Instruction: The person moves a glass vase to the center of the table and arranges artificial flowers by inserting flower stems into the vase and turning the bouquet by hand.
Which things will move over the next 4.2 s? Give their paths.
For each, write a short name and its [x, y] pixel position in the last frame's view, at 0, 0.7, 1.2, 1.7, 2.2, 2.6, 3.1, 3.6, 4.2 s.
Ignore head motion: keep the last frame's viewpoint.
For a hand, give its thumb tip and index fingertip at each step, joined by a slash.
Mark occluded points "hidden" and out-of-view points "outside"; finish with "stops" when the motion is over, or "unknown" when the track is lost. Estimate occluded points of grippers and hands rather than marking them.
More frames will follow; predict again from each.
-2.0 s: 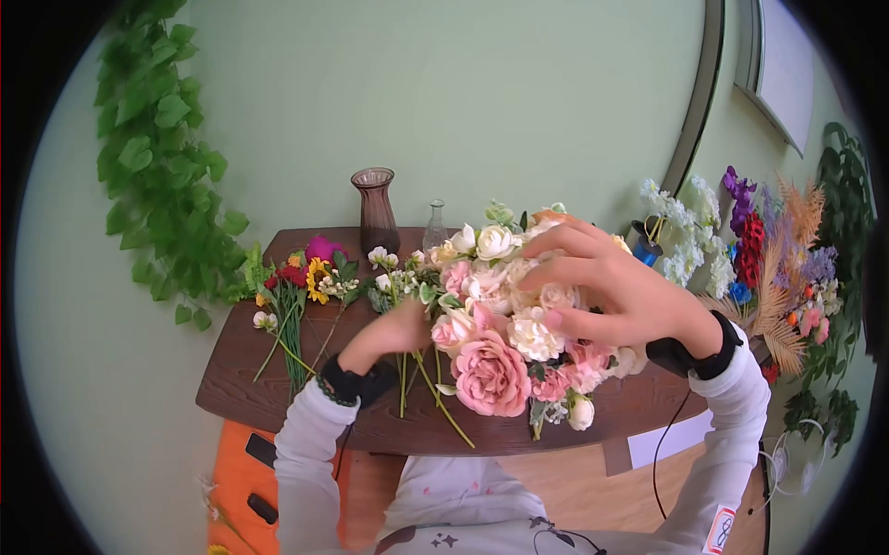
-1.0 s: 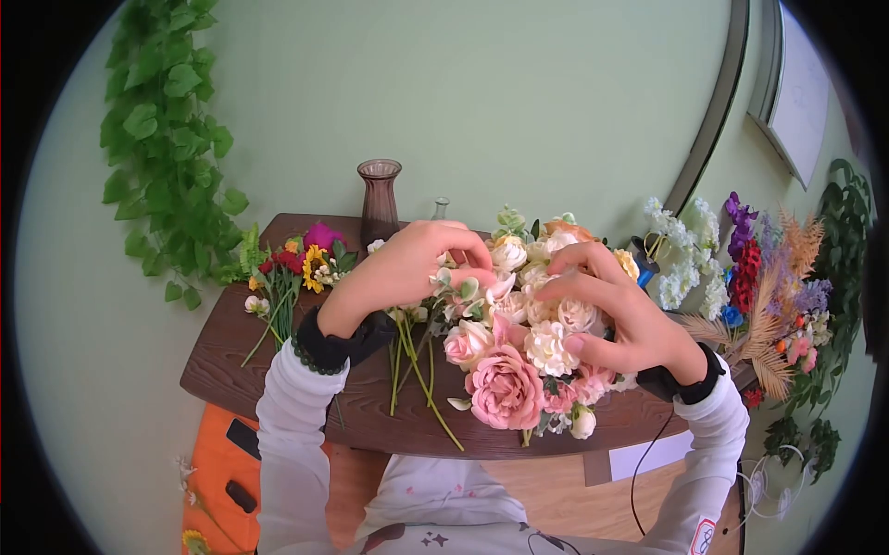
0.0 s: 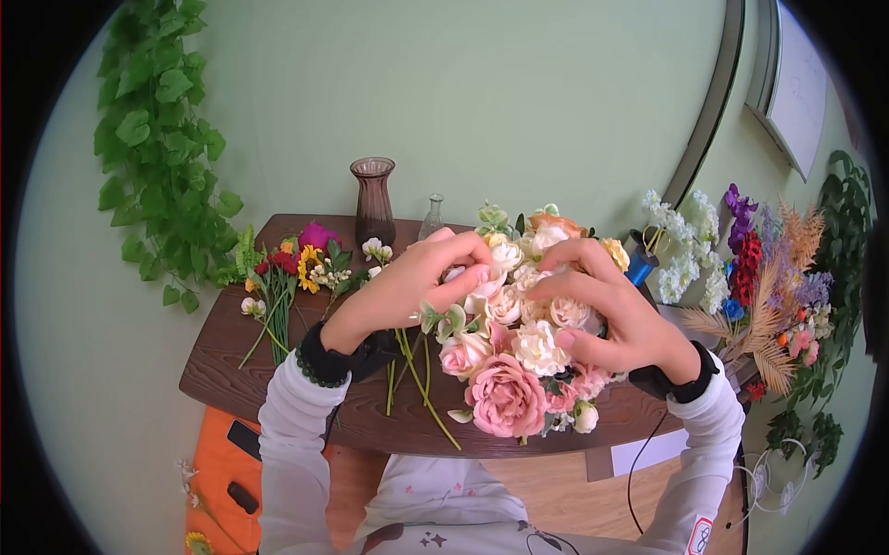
large pink and white rose bouquet: [528, 319] [527, 322] [530, 322] [531, 323] [533, 323] [532, 322] [532, 323] [544, 325] [555, 330]
left hand: [486, 276]/[483, 272] [482, 335]/[496, 290] [480, 339]/[493, 297] [500, 329]/[496, 288] [488, 284]/[490, 272] [463, 295]/[485, 297] [490, 301]/[482, 302] [491, 297]/[485, 295] [397, 253]/[419, 248]

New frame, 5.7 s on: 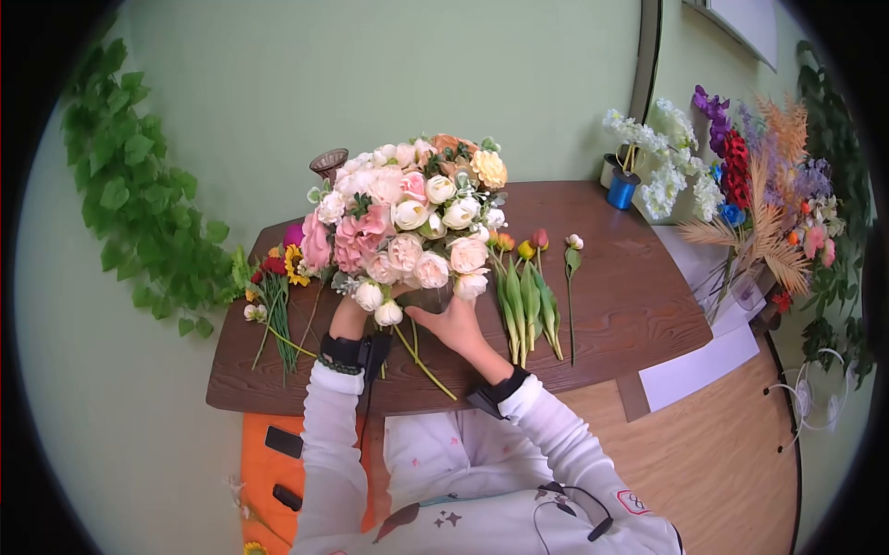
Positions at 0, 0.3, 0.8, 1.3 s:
left hand: [393, 296]/[397, 267] [389, 294]/[392, 268] [399, 293]/[403, 272] [417, 281]/[416, 258]
right hand: [411, 314]/[439, 267] [409, 314]/[435, 264] [490, 294]/[496, 273] [577, 287]/[588, 293]

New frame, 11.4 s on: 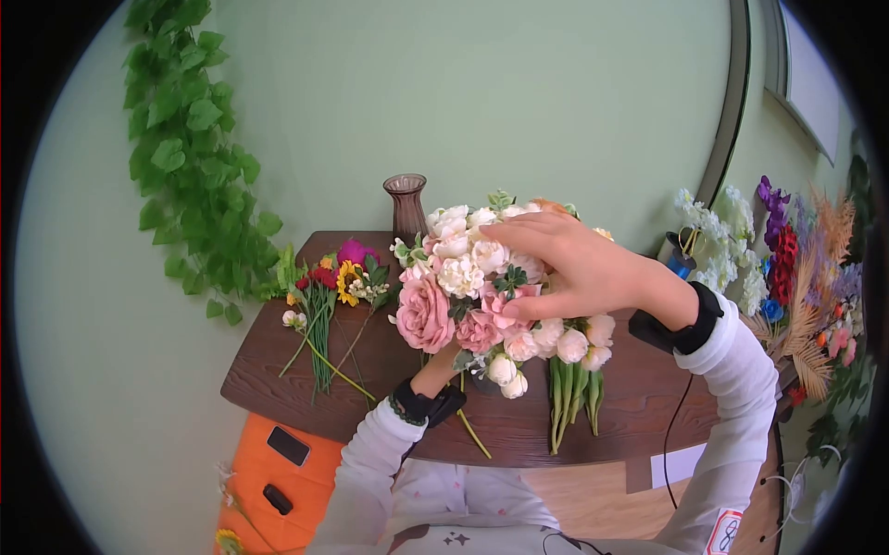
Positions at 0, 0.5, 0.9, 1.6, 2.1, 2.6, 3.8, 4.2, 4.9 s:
large pink and white rose bouquet: [497, 289] hidden hidden [503, 283] [504, 285] [510, 285] [574, 281] [564, 274] [558, 279]
wide gray glass vase: [485, 380] [485, 380] [485, 380] [500, 377] [504, 382] [491, 388] [531, 365] stops
right hand: [517, 311]/[494, 231] [565, 259]/[541, 208] [653, 280]/[643, 269] [530, 322]/[531, 296] [522, 324]/[526, 301] [544, 335]/[539, 315] [580, 342]/[576, 331] [565, 335]/[566, 324] [553, 341]/[567, 319]

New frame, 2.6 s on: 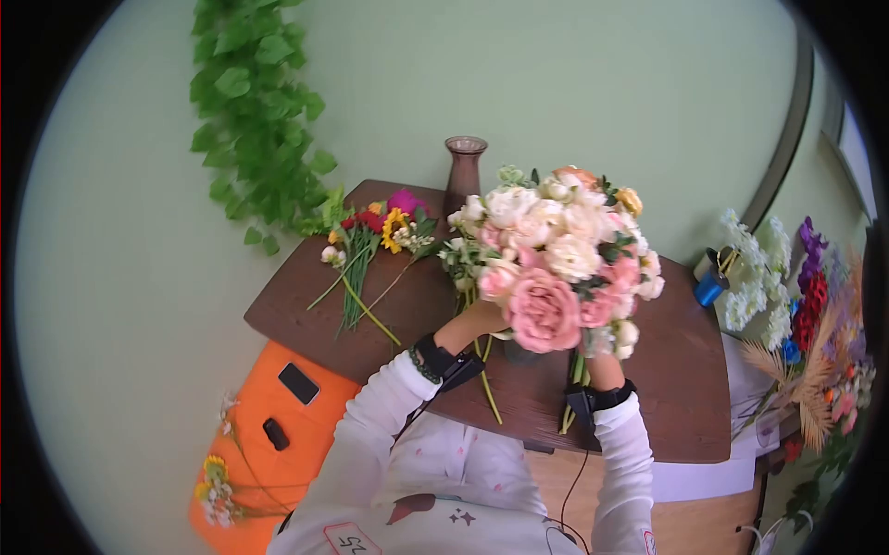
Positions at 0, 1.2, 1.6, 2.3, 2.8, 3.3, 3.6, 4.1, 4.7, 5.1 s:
large pink and white rose bouquet: [556, 255] [611, 263] [607, 260] [607, 259] [606, 259] [605, 261] [606, 261] [602, 252] stops
wide gray glass vase: [522, 347] [564, 336] stops
small white blossom sprig: hidden [460, 240] [460, 240] [462, 242] [468, 206] [456, 245] stops
peach and lilac flower bunch with greenery: hidden [506, 263] [506, 263] [506, 263] [506, 263] [506, 263] [502, 263] [495, 251] [508, 194] [508, 160]
left hand: [519, 308]/[532, 283] [564, 299]/[565, 278] [496, 309]/[488, 299] [461, 280]/[458, 269] [447, 235]/[450, 223] [483, 289]/[475, 279] [501, 306]/[497, 288] [498, 276]/[497, 266] [498, 242]/[498, 232] [481, 229]/[476, 214]
right hand: [579, 311]/[577, 292] [610, 329]/[607, 317] [596, 320]/[598, 310] [586, 318]/[603, 301] [584, 320]/[602, 299] [583, 323]/[595, 306] [583, 323]/[596, 303] [574, 313]/[595, 286] [575, 314]/[594, 285] [586, 321]/[601, 292]

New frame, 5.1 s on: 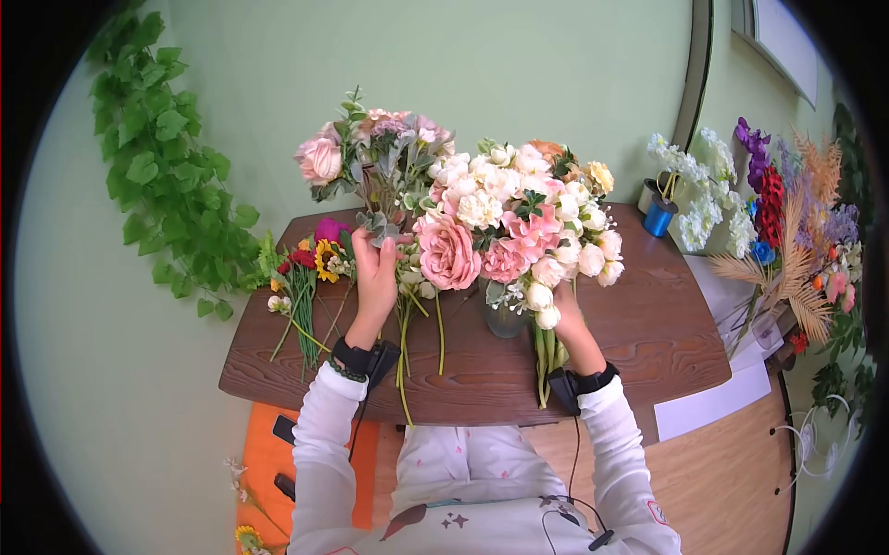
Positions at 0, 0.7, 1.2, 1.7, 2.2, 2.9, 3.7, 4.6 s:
peach and lilac flower bunch with greenery: [378, 166] [481, 228] [705, 338] [707, 324] [672, 262] [646, 218] [691, 238] [701, 211]
left hand: [388, 238]/[381, 225] [446, 307]/[441, 282] [585, 368]/[614, 351] [514, 342]/[506, 317] [495, 287]/[496, 256] [519, 262]/[518, 235] [503, 276]/[500, 252] [498, 259]/[493, 237]
right hand: [526, 293]/[535, 259] [533, 371]/[547, 311] [635, 365]/[651, 327] [686, 326]/[678, 314] [638, 267]/[629, 260] [600, 237]/[599, 222] [647, 237]/[642, 234] [642, 215]/[633, 209]

